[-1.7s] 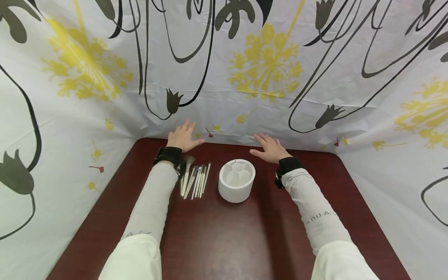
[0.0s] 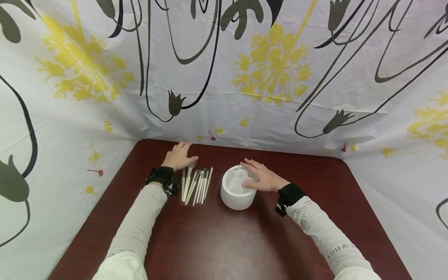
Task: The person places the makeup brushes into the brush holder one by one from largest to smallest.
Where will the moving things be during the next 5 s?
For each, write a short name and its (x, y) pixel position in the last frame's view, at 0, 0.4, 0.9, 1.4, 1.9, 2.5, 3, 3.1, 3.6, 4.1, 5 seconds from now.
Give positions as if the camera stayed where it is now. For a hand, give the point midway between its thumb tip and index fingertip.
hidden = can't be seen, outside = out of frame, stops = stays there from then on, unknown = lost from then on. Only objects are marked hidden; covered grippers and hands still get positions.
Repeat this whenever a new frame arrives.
large fan makeup brush: (188, 180) (188, 180) (188, 180) (188, 180) (188, 180) (190, 174) (191, 173) (191, 173) (190, 173) (190, 172) (192, 168)
left hand: (196, 150) (195, 156) (193, 161) (192, 167) (194, 170) (192, 172) (193, 172) (193, 172) (193, 172) (193, 171) (196, 163)

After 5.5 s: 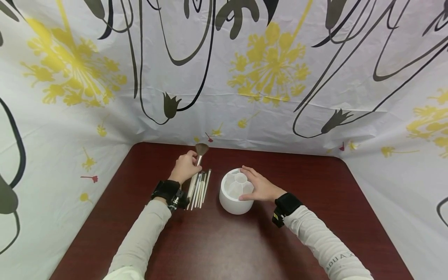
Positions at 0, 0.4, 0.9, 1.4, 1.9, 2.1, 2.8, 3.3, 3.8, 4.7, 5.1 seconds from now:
large fan makeup brush: (197, 167) (206, 163) (215, 162) (220, 160) (226, 160) (227, 162) (226, 168) (226, 171) (224, 170) (230, 160) (230, 160)
left hand: (200, 161) (209, 157) (218, 156) (222, 154) (228, 158) (229, 162) (229, 169) (229, 174) (229, 174) (200, 173) (190, 173)

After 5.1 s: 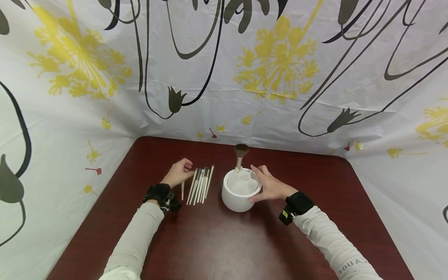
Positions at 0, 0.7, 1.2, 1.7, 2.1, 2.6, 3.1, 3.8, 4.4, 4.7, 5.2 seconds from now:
medium tan-bristled makeup brush: (183, 184) (183, 184) (183, 180) (183, 179) (183, 180) (183, 179) (182, 179) (183, 175) (187, 169) (191, 166) (202, 161)
left hand: (194, 169) (184, 173) (184, 175) (185, 174) (185, 176) (184, 176) (184, 175) (185, 172) (189, 166) (193, 163) (203, 160)

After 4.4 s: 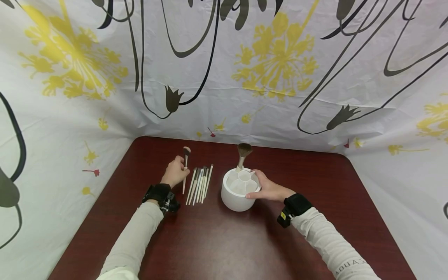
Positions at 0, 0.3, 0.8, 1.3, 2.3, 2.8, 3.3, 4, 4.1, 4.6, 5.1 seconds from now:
medium tan-bristled makeup brush: (186, 170) (189, 166) (200, 162) (209, 159) (222, 157) (229, 159) (233, 162) (234, 167) (235, 168) (235, 169) (232, 174)
left hand: (188, 166) (192, 163) (202, 160) (211, 158) (223, 156) (230, 158) (233, 162) (234, 168) (234, 169) (234, 172) (231, 175)

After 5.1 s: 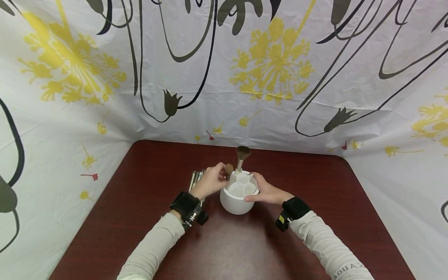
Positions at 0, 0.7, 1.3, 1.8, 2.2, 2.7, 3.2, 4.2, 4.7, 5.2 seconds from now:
left hand: (229, 178) (206, 173) (194, 173) (196, 178) (196, 179) (196, 181) (196, 181) (197, 183) (197, 181) (198, 186)

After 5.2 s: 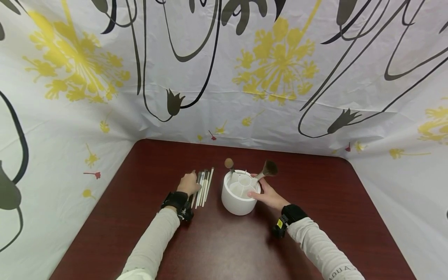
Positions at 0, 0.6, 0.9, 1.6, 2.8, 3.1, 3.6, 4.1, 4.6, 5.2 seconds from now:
small dark-bristled makeup brush: (198, 184) (199, 179) (203, 174) (215, 167) (230, 167) (229, 170) (229, 174) (228, 179) (234, 172) (234, 172)
left hand: (200, 186) (202, 175) (207, 171) (218, 164) (232, 165) (232, 168) (231, 175) (230, 175) (215, 170) (201, 170)
right hand: (254, 184) (254, 184) (253, 185) (253, 184) (254, 184) (253, 184) (254, 184) (253, 185) (254, 189) (254, 195)

